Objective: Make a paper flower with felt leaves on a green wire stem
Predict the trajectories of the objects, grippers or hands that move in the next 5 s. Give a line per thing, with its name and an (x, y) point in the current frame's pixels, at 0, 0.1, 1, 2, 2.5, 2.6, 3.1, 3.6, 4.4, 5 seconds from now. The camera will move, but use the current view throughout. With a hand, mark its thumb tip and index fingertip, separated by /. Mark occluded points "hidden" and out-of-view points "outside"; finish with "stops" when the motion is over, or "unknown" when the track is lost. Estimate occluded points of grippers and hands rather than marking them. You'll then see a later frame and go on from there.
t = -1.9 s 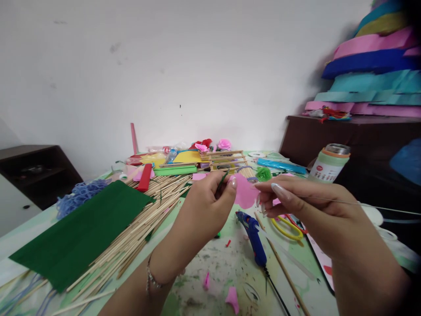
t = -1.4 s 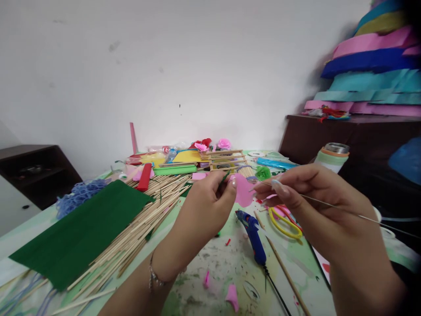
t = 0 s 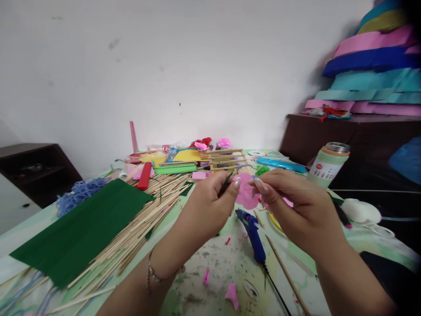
pink paper flower cutout: (246, 190) (246, 191) (245, 188) (256, 194) (271, 190) (275, 196) (273, 184) (263, 184) (261, 184) (259, 182)
green wire stem with leaves: (225, 183) (225, 183) (226, 183) (232, 191) (238, 193) (238, 183) (176, 220) (168, 226) stops
thin metal wire: (309, 190) (310, 191) (322, 203) hidden hidden hidden hidden hidden hidden hidden
left hand: (240, 180)/(236, 195) (240, 181)/(236, 196) (238, 180)/(233, 196) (247, 184)/(245, 201) (236, 197)/(245, 201) (234, 191)/(242, 201) (244, 186)/(233, 213) (241, 186)/(225, 220) (240, 185)/(226, 217) (241, 186)/(225, 220)
right hand: (257, 186)/(252, 194) (258, 184)/(253, 186) (258, 191)/(260, 201) (257, 193)/(254, 192) (280, 192)/(269, 173) (281, 192)/(278, 164) (270, 200)/(260, 185) (259, 199)/(256, 189) (261, 199)/(257, 188) (257, 196)/(251, 181)

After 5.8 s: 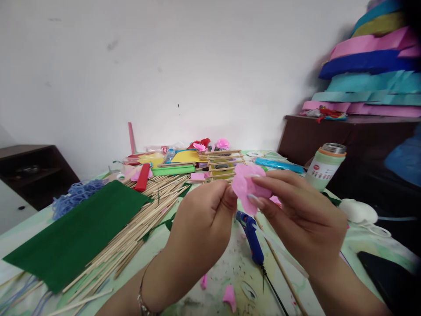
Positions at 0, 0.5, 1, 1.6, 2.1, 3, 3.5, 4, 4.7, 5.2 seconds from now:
pink paper flower cutout: (250, 186) (254, 193) (254, 197) (255, 197) (254, 198) (257, 204) (259, 208) (260, 208) (263, 216) (260, 214)
green wire stem with leaves: (168, 224) (180, 212) (177, 210) (182, 213) (182, 215) (188, 207) (193, 208) (192, 217) (195, 222) hidden
left hand: (237, 187)/(230, 215) (246, 189)/(240, 221) (246, 190)/(236, 221) (248, 191)/(241, 220) (248, 190)/(241, 221) (251, 197)/(246, 234) (250, 203)/(245, 235) (252, 200)/(247, 233) (255, 201)/(249, 235) (260, 199)/(253, 231)
right hand: (255, 199)/(252, 179) (256, 210)/(256, 191) (260, 197)/(261, 200) (261, 195)/(261, 202) (259, 196)/(255, 198) (262, 196)/(251, 199) (260, 196)/(254, 203) (260, 188)/(249, 198) (257, 193)/(254, 213) (260, 192)/(256, 206)

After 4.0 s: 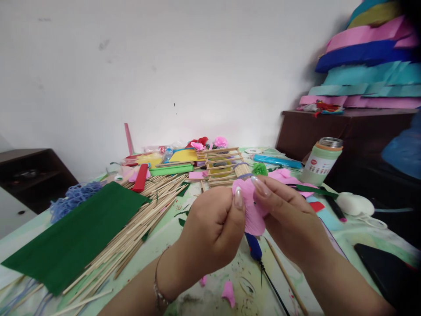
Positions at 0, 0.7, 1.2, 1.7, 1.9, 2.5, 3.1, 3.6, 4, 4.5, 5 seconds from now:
pink paper flower cutout: (251, 205) (254, 212) (251, 211) (248, 211) (249, 211) (263, 190) (247, 234) (231, 230) (233, 219) (261, 193) (244, 196)
green wire stem with leaves: (184, 216) (186, 221) hidden hidden hidden (236, 176) (187, 197) (168, 184) (158, 178) (227, 177) (180, 195)
left hand: (243, 197)/(239, 229) (246, 198)/(241, 231) (251, 196)/(245, 228) (245, 193)/(238, 224) (247, 194)/(241, 225) (228, 175)/(221, 205) (162, 152)/(145, 168) (48, 132)/(30, 145) (26, 139)/(20, 131) (219, 177)/(233, 173) (229, 190)/(243, 192)
right hand: (251, 185)/(241, 195) (248, 190)/(246, 210) (250, 188)/(248, 203) (249, 189)/(246, 204) (248, 189)/(251, 207) (275, 169)/(273, 176) (244, 204)/(247, 218) (233, 212)/(232, 222) (237, 199)/(236, 208) (271, 175)/(269, 177) (253, 181)/(253, 182)

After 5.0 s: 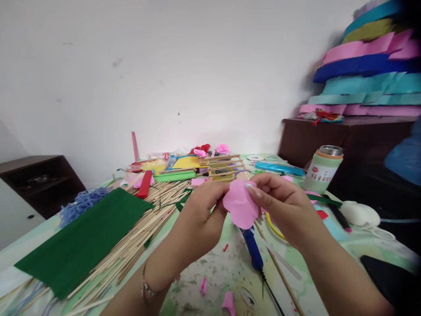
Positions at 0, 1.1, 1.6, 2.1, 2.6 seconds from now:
pink paper flower cutout: (241, 204) (247, 181) hidden hidden hidden
left hand: (227, 198)/(241, 200) (219, 191)/(230, 187) (218, 207)/(232, 183) (221, 201)/(227, 218) (222, 199)/(233, 214)
right hand: (249, 189)/(249, 191) (252, 178)/(251, 177) (241, 194)/(246, 209) (247, 202)/(246, 200) (250, 196)/(254, 203)

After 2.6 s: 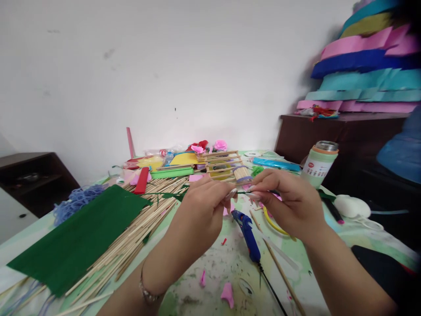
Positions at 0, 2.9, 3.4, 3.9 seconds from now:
green wire stem with leaves: (183, 193) (227, 182) (214, 195) (204, 219)
scissors with yellow and red handles: (273, 222) (244, 217) (268, 203) (250, 218)
left hand: (221, 194)/(232, 209) (223, 206)/(224, 233) (219, 196)/(224, 231) (219, 189)/(223, 220)
right hand: (250, 191)/(254, 197) (227, 257)/(212, 236) (249, 245)/(234, 208) (236, 253)/(224, 231)

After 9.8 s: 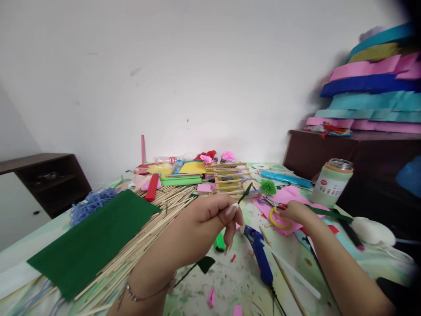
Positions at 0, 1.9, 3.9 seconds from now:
green wire stem with leaves: (214, 241) (228, 258) (335, 266)
scissors with yellow and red handles: (278, 213) (288, 217) (288, 217)
left hand: (236, 206)/(238, 231) (269, 228)/(254, 249) (241, 227)/(238, 219)
right hand: (277, 204)/(280, 203) (332, 211)/(307, 198) (381, 182)/(366, 205)

